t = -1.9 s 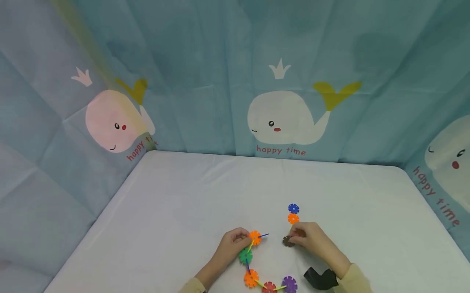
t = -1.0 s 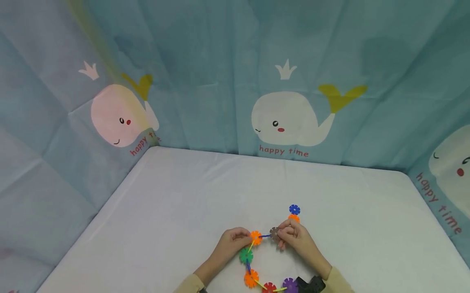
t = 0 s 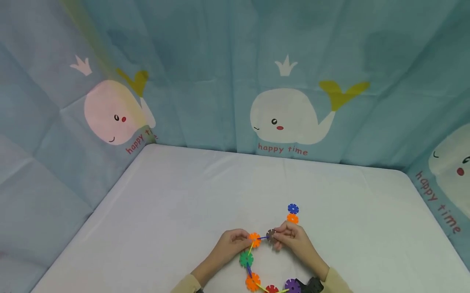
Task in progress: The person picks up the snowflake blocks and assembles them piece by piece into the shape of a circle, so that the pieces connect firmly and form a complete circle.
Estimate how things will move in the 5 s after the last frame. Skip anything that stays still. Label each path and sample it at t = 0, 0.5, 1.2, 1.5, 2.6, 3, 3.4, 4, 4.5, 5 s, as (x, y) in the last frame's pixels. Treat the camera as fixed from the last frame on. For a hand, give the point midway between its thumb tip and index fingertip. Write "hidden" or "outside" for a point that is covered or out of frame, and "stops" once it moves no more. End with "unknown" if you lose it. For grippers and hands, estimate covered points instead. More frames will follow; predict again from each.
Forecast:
multicolored chain of snowflake blocks: (249, 269) (247, 278) (246, 281) (246, 281) (245, 282) (245, 284) (246, 287) (251, 284) stops
brown snowflake block: (272, 235) (266, 240) (258, 237) (256, 236) (256, 238) (255, 238) (257, 243) (252, 238) stops
yellow snowflake block: (294, 230) (294, 230) (294, 230) (292, 232) (266, 237) (266, 239) (265, 244) (257, 235) stops
orange snowflake block: (292, 219) (292, 219) (292, 219) (292, 219) (292, 219) (292, 219) (292, 219) (292, 219) (288, 221) (272, 232)
right hand: (272, 237) (265, 238) (281, 232) (291, 235) (267, 240) (266, 244) (266, 249) (287, 224) (284, 224) (269, 234)

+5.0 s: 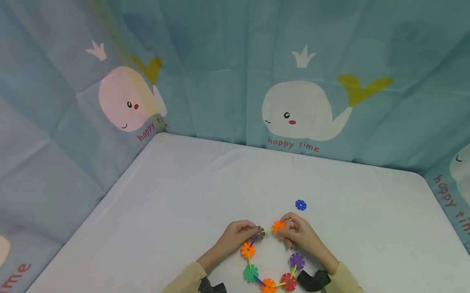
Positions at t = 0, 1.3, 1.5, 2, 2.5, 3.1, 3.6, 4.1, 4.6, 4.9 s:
multicolored chain of snowflake blocks: (255, 278) (254, 279) (253, 282) (250, 285) (250, 285) (248, 287) (244, 286) (243, 285) (246, 286) (250, 286)
brown snowflake block: (259, 233) (259, 235) (258, 238) (249, 243) (248, 245) (248, 246) (248, 247) (246, 249) (249, 249) (248, 246)
yellow snowflake block: (267, 231) (265, 234) (263, 234) (255, 235) (255, 237) (255, 239) (255, 239) (253, 240) (256, 241) (255, 237)
orange snowflake block: (278, 227) (275, 231) (272, 229) (263, 230) (262, 232) (262, 233) (262, 235) (262, 236) (263, 236) (262, 231)
blue snowflake block: (300, 205) (300, 205) (300, 205) (300, 205) (299, 217) (274, 233) (272, 236) (272, 238) (273, 237) (271, 231)
right hand: (276, 229) (272, 234) (270, 231) (292, 212) (293, 220) (270, 238) (268, 241) (269, 245) (274, 243) (287, 267)

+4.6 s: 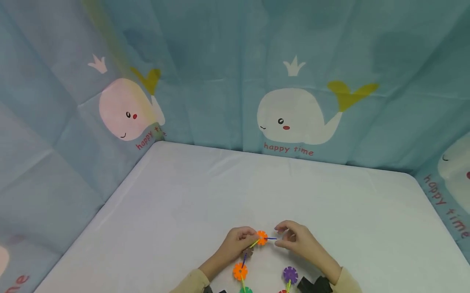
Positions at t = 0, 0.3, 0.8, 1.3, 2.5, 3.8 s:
multicolored chain of snowflake blocks: (245, 288) (250, 288) (263, 284) (263, 285) (268, 251) hidden
brown snowflake block: (248, 251) (247, 248) (248, 249) (248, 250) (262, 218) hidden
yellow snowflake block: (254, 243) (253, 239) (253, 240) (255, 241) (270, 215) hidden
orange snowflake block: (261, 238) (260, 233) (261, 234) (262, 235) (281, 213) hidden
blue snowflake block: (271, 238) (269, 233) (270, 235) (271, 237) (289, 219) hidden
left hand: (255, 241) (253, 237) (254, 238) (256, 240) (254, 222) unknown
right hand: (272, 245) (286, 269) (282, 240) (278, 240) (293, 227) unknown

